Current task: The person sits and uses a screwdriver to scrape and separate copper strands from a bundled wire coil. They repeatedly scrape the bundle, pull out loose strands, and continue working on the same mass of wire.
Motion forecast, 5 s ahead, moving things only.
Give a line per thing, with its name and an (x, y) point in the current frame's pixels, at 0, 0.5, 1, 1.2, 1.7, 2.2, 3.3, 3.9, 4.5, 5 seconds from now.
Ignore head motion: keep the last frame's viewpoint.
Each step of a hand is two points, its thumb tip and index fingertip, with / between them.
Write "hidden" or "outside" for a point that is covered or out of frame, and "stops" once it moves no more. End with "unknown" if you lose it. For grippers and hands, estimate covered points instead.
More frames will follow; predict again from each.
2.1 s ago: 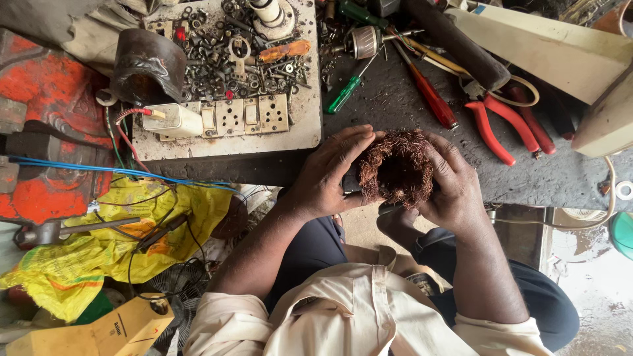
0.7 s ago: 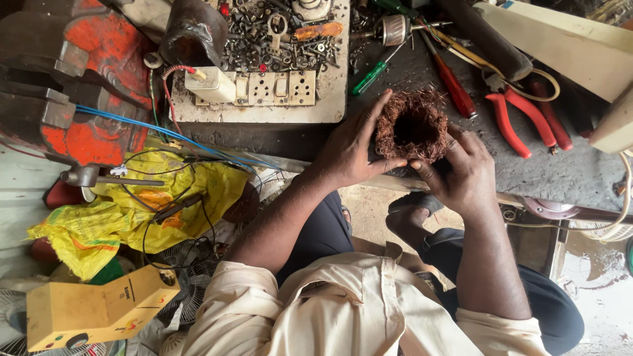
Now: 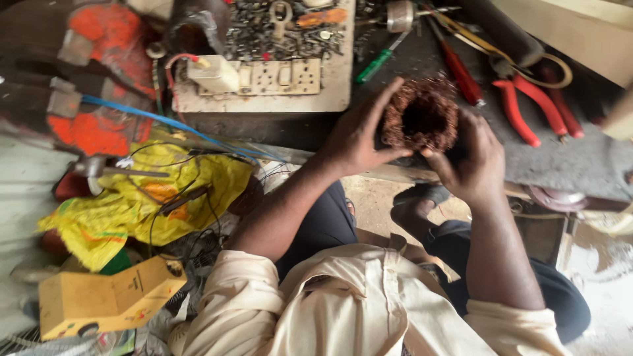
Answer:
copper wire coil bundle: (420, 117) (425, 108) (437, 107) (433, 106) (435, 111) (435, 117) (437, 124) (446, 119) (432, 104) (439, 111)
left hand: (411, 157)/(393, 80) (431, 145)/(409, 67) (427, 140)/(418, 124) (421, 141)/(418, 129) (413, 136)/(412, 130) (419, 154)/(417, 129) (412, 156)/(419, 142) (430, 155)/(422, 129) (416, 135)/(415, 121) (412, 140)/(411, 130)
right hand: (426, 150)/(456, 109) (435, 149)/(427, 126) (440, 141)/(440, 112) (438, 141)/(437, 116) (441, 142)/(444, 125) (438, 148)/(445, 122) (440, 162)/(439, 150) (448, 147)/(447, 107) (441, 134)/(443, 114) (445, 138)/(448, 126)

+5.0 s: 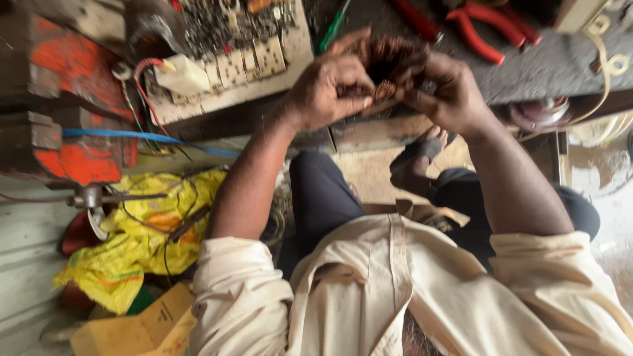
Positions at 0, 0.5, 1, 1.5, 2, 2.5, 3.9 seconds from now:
copper wire coil bundle: (386, 67) (385, 68) (378, 66) (373, 68) stops
left hand: (370, 103)/(366, 94) (394, 100)/(377, 81) (387, 99)/(370, 93) (373, 99)/(363, 90) (372, 102)/(367, 90) (372, 103)/(369, 91) (366, 99)/(364, 85)
right hand: (399, 91)/(398, 78) (397, 96)/(381, 47) (391, 100)/(382, 64) (393, 97)/(389, 68) (392, 102)/(385, 67) (389, 97)/(383, 73) (383, 86)/(375, 75)

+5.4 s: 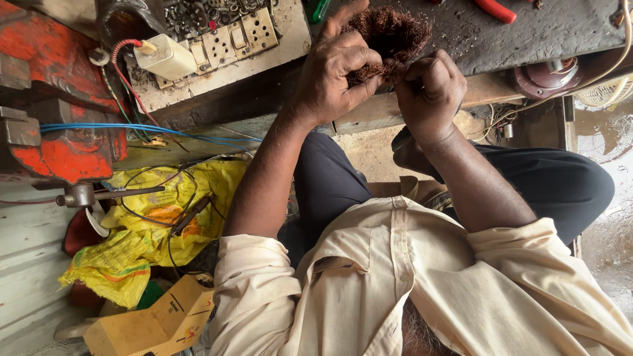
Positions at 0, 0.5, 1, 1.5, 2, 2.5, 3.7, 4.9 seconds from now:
copper wire coil bundle: (389, 42) (390, 43) (392, 42) (396, 50) (393, 55) (394, 64) (388, 65) (387, 60)
left hand: (385, 76)/(383, 65) (383, 76)/(378, 66) (383, 75)/(381, 64) (383, 78)/(380, 65) (384, 82)/(381, 69) (384, 84)/(376, 74) (375, 80)/(371, 73) (378, 76)/(367, 70)
right hand: (398, 66)/(413, 74) (393, 82)/(404, 83) (390, 94)/(398, 82) (392, 97)/(402, 74) (389, 96)/(396, 72) (384, 98)/(379, 63) (388, 93)/(387, 83) (379, 89)/(384, 82)

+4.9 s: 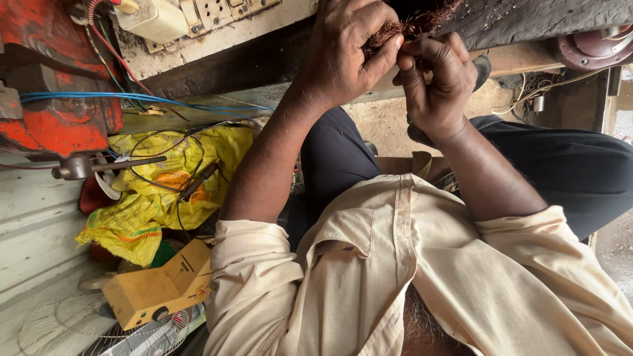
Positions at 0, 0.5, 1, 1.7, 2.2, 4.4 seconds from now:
copper wire coil bundle: (413, 18) (407, 22) (407, 21) (419, 27) (411, 23) (413, 54)
left hand: (400, 38)/(388, 31) (399, 35)/(391, 16) (399, 36)/(389, 19) (406, 46)/(402, 22) (405, 50)/(400, 33) (405, 58)/(408, 31)
right hand: (401, 55)/(408, 47) (411, 61)/(412, 48) (416, 57)/(417, 47) (422, 48)/(425, 62) (435, 53)/(419, 85) (437, 60)/(436, 63)

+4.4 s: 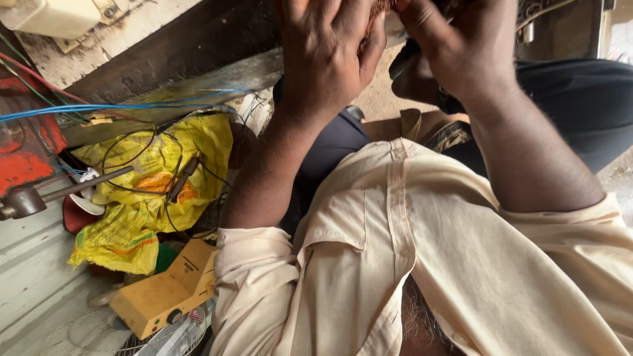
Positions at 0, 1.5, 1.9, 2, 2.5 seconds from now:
copper wire coil bundle: (384, 5) (364, 26) hidden hidden hidden
right hand: (415, 6)/(415, 9) (416, 40)/(414, 8) (411, 29)/outside (412, 28)/outside (402, 16)/(407, 15)

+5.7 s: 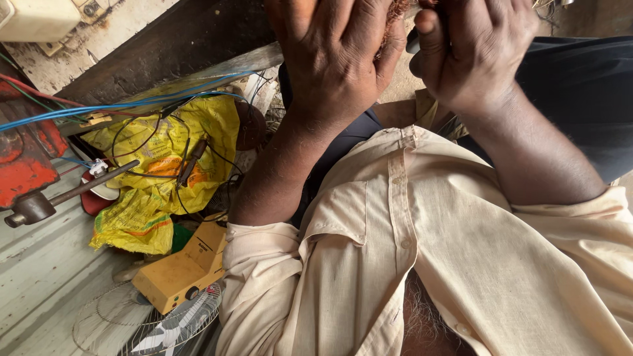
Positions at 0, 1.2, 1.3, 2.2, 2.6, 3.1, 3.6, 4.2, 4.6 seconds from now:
copper wire coil bundle: (401, 8) hidden hidden outside outside outside outside outside outside
right hand: (426, 14)/outside (403, 12)/(420, 5) (420, 20)/outside (427, 7)/(422, 19) outside outside (408, 25)/outside outside outside

